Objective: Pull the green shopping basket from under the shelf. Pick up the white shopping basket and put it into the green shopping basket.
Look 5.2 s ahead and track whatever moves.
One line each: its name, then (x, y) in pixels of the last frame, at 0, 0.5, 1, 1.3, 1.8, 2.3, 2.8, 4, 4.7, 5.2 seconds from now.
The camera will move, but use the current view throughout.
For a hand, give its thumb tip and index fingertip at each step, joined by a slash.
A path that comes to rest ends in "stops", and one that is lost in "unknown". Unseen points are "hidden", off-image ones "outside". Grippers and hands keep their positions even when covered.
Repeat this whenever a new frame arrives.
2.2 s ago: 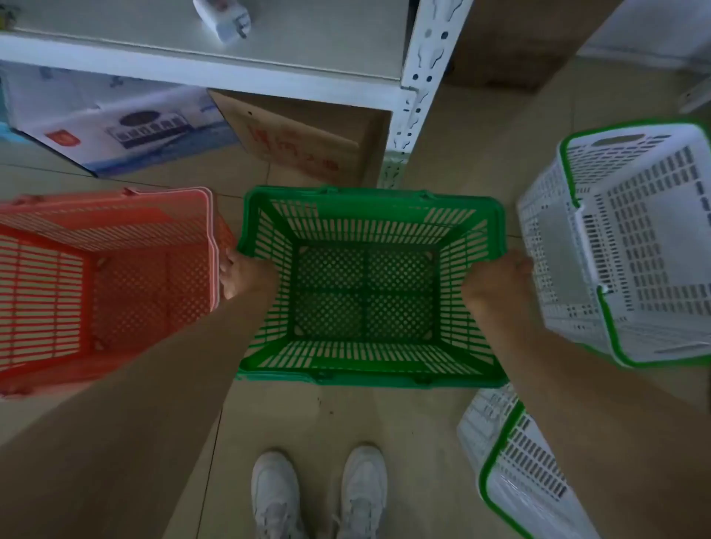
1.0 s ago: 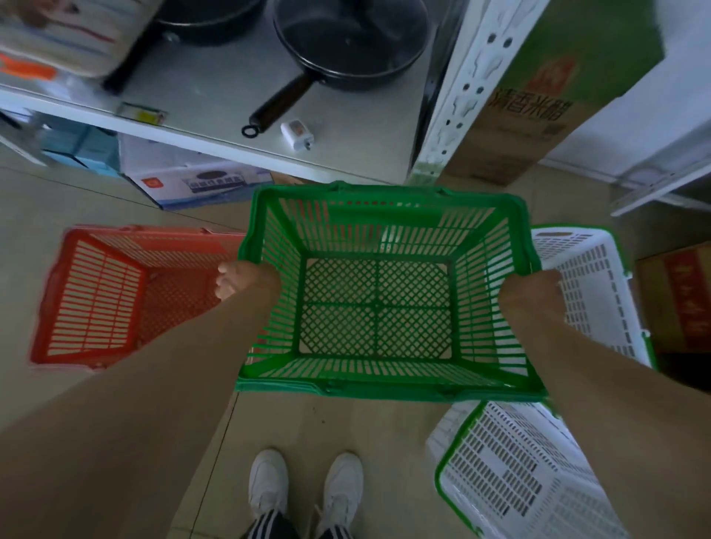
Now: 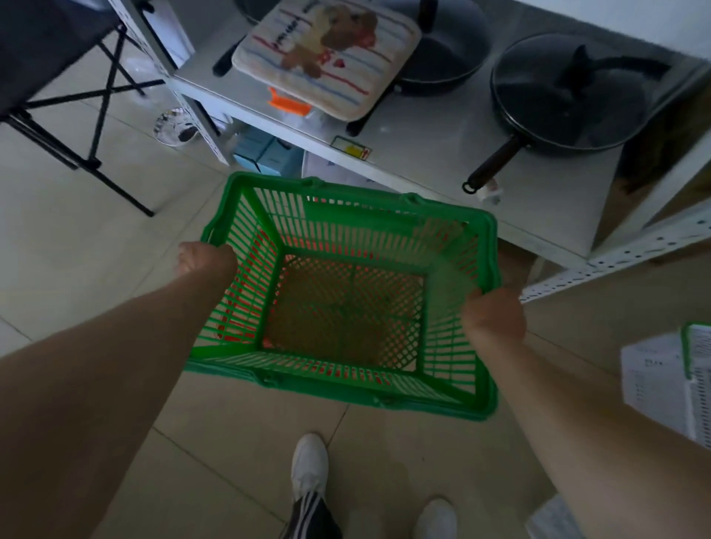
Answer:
green shopping basket: (347, 298) (324, 300) (327, 317) (328, 317) (336, 320) (397, 336) (450, 351) (442, 327) stops
red shopping basket: (328, 309) (328, 309) (328, 309) (328, 309) (332, 316) (401, 337) (458, 353) (570, 408) stops
white basket with green handles: (552, 522) (552, 522) (552, 522) (552, 522) (552, 522) (552, 522) (552, 522) (552, 522) (552, 522) outside
left hand: (221, 249)/(196, 253) (210, 245)/(188, 246) (236, 272)/(221, 277) (246, 274)/(231, 273) (257, 281)/(244, 286) (332, 290)/(318, 289) (395, 299)/(384, 300) (637, 458)/(637, 444) outside/(641, 494) (637, 527)/(614, 495)
right hand: (479, 286)/(503, 294) (423, 299)/(440, 304) (409, 324)/(421, 323) (407, 323)/(420, 322) (419, 322)/(429, 327) (495, 355)/(502, 363) (562, 379)/(568, 388) (659, 473)/(662, 451) outside outside

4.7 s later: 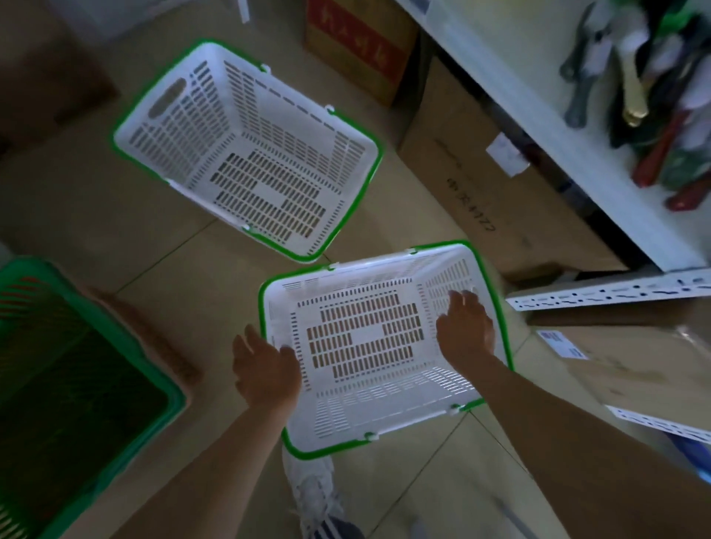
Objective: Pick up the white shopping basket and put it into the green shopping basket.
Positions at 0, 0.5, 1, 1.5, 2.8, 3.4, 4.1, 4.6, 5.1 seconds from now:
white basket with green handles: (372, 342) (377, 343) (369, 351) (348, 376) outside outside outside outside outside
left hand: (281, 345)/(246, 327) (287, 340)/(260, 339) (265, 335)/(239, 332) (176, 343)/(153, 340) outside outside outside (6, 326)/(14, 302) (161, 207)/(176, 221)
right hand: (449, 313)/(455, 291) (478, 308)/(495, 303) (493, 323)/(507, 318) (523, 284)/(565, 289) outside (62, 327)/(78, 311) (85, 327)/(80, 305) (105, 282)/(116, 272) (227, 208)/(237, 212)

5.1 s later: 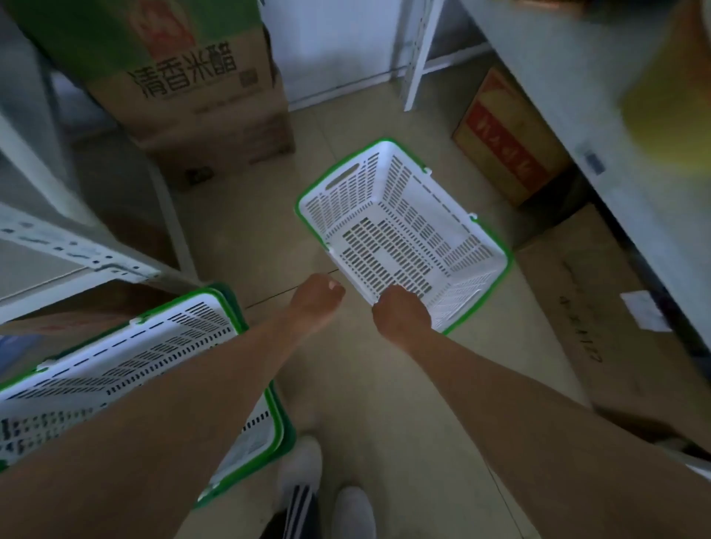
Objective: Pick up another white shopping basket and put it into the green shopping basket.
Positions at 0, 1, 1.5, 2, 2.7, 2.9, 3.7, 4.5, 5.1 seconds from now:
white basket with green handles: (400, 236) (400, 236) (402, 240) (395, 252) (418, 251) (427, 247) (289, 353) (36, 481) (72, 446)
left hand: (337, 287)/(341, 298) (365, 175)/(351, 154) (359, 183)/(349, 154) (328, 205)/(313, 194) (305, 208)/(290, 203) (302, 193)/(287, 211) (13, 338)/outside outside outside
right hand: (384, 301)/(387, 301) (476, 264)/(482, 270) (482, 293)/(498, 300) (483, 281)/(494, 290) (547, 246)/(568, 256) (580, 226)/(604, 240) (491, 212)/(538, 219) (186, 305)/(224, 307) (199, 322)/(229, 318)

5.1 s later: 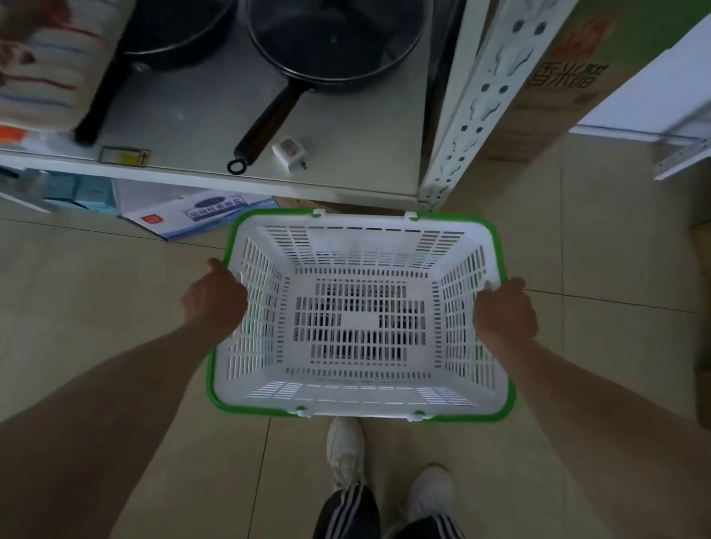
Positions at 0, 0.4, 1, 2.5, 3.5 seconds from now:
green shopping basket: hidden hidden hidden (512, 423) (563, 270)
white basket with green handles: hidden hidden hidden (503, 344) (551, 217)
white basket with green handles: (360, 317) (360, 322) (363, 323) (504, 334) (553, 208)
left hand: (232, 282)/(210, 264) (255, 302)/(234, 284) (272, 311)/(254, 309) (403, 309)/(389, 315) (468, 179)/(453, 187)
right hand: (494, 284)/(509, 292) (470, 308)/(491, 310) (464, 322)/(479, 328) (613, 335)/(624, 345) (654, 216)/(661, 226)

